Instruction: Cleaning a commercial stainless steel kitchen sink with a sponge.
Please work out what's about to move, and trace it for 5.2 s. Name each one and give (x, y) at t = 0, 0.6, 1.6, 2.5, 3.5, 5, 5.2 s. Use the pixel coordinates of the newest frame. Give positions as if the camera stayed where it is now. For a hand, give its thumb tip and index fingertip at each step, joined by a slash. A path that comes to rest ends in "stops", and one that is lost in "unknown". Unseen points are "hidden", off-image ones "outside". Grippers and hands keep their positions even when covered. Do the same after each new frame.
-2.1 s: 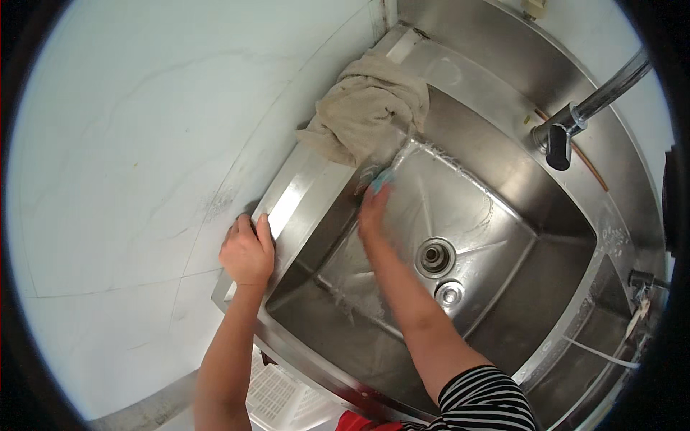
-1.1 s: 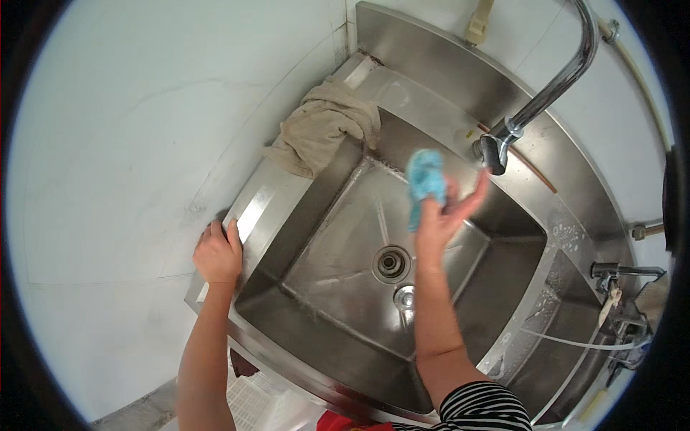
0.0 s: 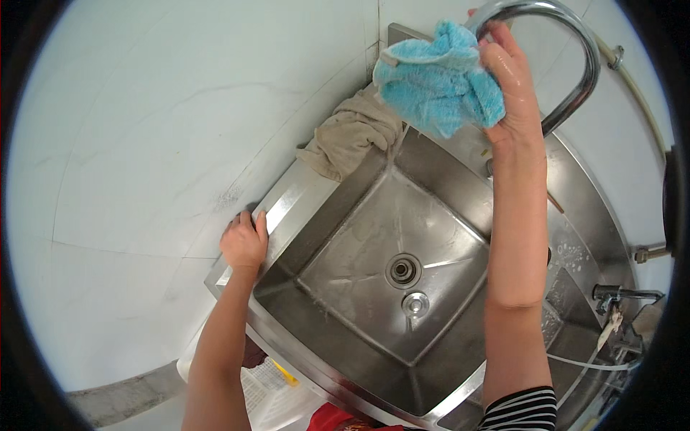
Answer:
blue cleaning cloth: (437, 84) (334, 224) (330, 239) (260, 289) (341, 331) (391, 353) (345, 316)
chrome gooseneck faucet spout: (586, 43) (524, 138) stops
right hand: (474, 49)/(465, 16) (343, 223)/(348, 203) (318, 244)/(318, 249) (259, 299)/(268, 298) (337, 324)/(339, 314) (387, 353)/(394, 347) (344, 320)/(348, 311)

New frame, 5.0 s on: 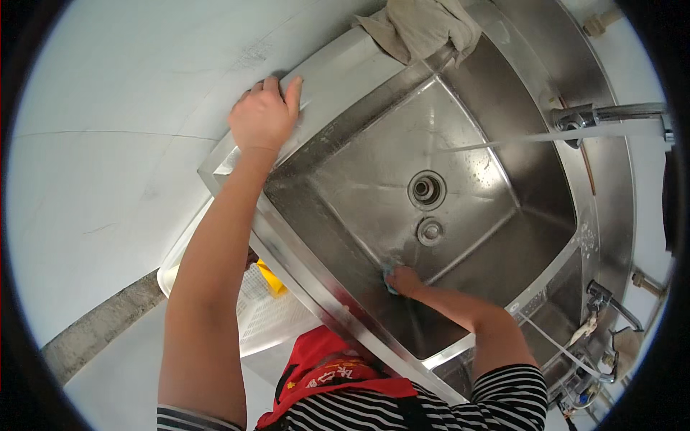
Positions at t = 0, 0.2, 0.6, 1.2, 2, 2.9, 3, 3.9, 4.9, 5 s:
blue cleaning cloth: (389, 278) (349, 228) (332, 250) (343, 216) (481, 254) (520, 248) (500, 264) (410, 281) (391, 273) (416, 298)
right hand: (385, 277)/(392, 272) (348, 232)/(353, 223) (334, 257)/(336, 241) (345, 222)/(345, 209) (497, 265)/(496, 257) (510, 280)/(513, 276) (494, 295)/(497, 291) (411, 296)/(413, 295) (393, 285)/(387, 277) (421, 292)/(413, 289)

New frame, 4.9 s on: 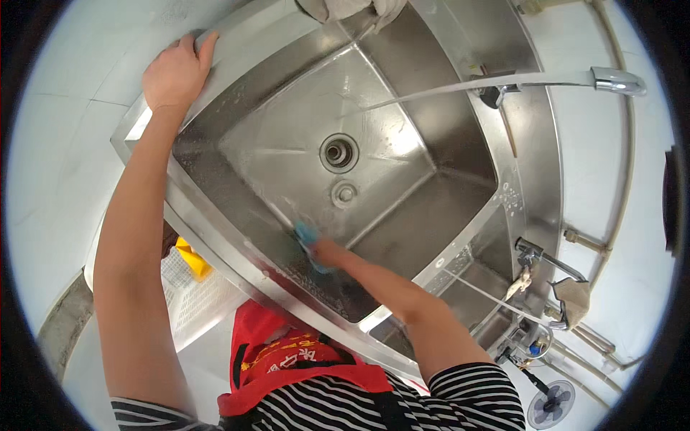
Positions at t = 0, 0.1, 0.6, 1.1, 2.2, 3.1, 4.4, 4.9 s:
blue cleaning cloth: (309, 241) (338, 264) (408, 79) (384, 46) (390, 53) (502, 173) (448, 129) (359, 39)
left hand: (213, 37)/(190, 47) (203, 43)/(181, 53) (206, 40)/(184, 55) (204, 43)/(181, 59) (201, 43)/(181, 48) (207, 39)/(183, 48) (207, 38)/(185, 48) (205, 43)/(184, 58)
right hand: (313, 253)/(307, 246) (342, 258)/(334, 256) (428, 109)/(423, 95) (399, 64)/(397, 49) (416, 76)/(407, 61) (506, 175)/(505, 170) (459, 145)/(458, 138) (383, 31)/(378, 16)

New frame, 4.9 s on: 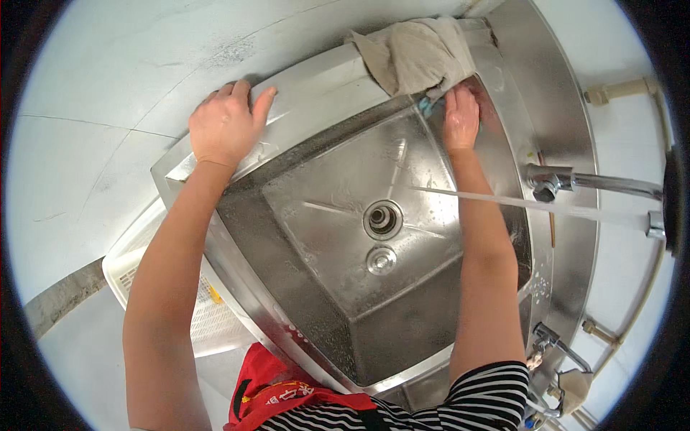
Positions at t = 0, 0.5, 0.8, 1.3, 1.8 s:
blue cleaning cloth: (427, 106) (331, 169) (317, 251) (307, 186) (258, 242)
right hand: (452, 101)/(450, 83) (329, 183)/(328, 163) (325, 258)/(314, 247) (316, 201)/(315, 184) (254, 237)/(252, 224)

